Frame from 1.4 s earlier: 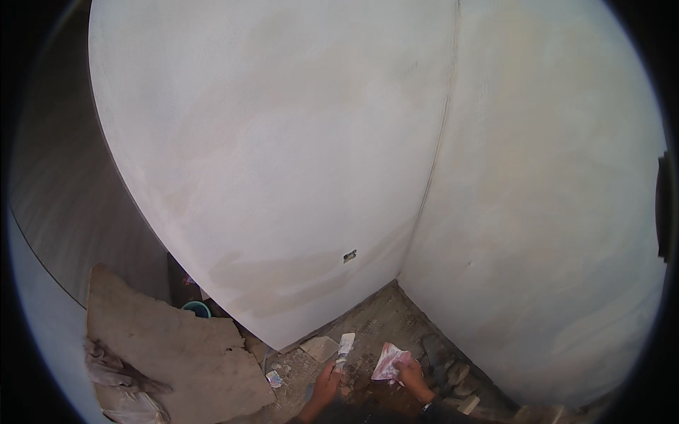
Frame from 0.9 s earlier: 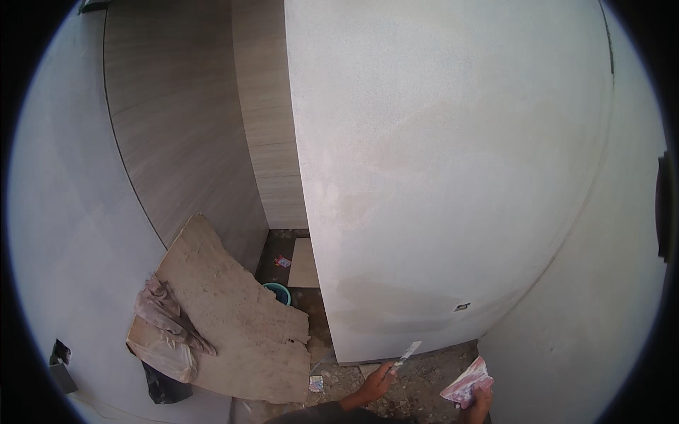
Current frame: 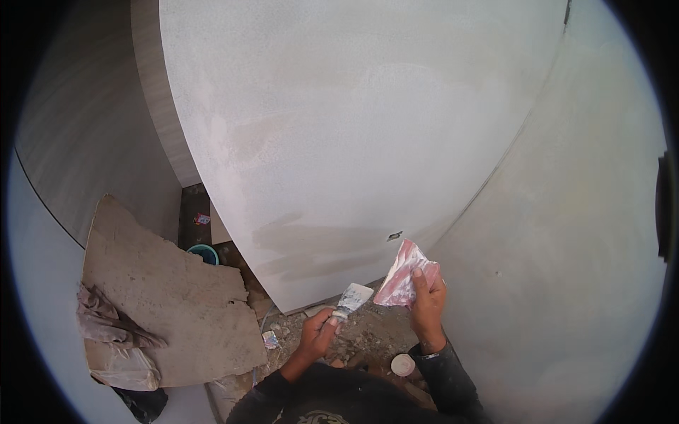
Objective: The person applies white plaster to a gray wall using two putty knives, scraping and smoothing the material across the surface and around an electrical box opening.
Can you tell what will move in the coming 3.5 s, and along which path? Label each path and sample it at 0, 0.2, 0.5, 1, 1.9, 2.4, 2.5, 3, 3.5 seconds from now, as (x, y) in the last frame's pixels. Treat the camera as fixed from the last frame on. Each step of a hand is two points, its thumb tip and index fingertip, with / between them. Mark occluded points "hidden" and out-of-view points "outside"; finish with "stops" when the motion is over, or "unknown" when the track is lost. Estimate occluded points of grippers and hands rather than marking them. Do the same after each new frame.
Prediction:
narrow metal putty knife: (348, 304) (354, 313) (355, 306) (353, 290) (359, 290) (356, 291) (357, 293) (362, 297) (380, 325)
wide pink plastic scraper: (406, 276) (409, 281) (392, 300) (412, 319) (372, 306) (402, 294) (414, 297) (393, 307) (437, 331)
left hand: (334, 318)/(342, 322) (340, 324)/(344, 327) (340, 318)/(344, 320) (337, 303)/(336, 289) (343, 308)/(339, 295) (338, 308)/(335, 295) (340, 309)/(338, 295) (344, 310)/(343, 298) (361, 331)/(365, 334)
right hand: (417, 271)/(413, 271) (419, 276)/(416, 276) (397, 299)/(402, 300) (406, 330)/(415, 327) (390, 317)/(386, 302) (398, 316)/(397, 298) (407, 317)/(409, 296) (397, 324)/(403, 311) (446, 334)/(443, 328)

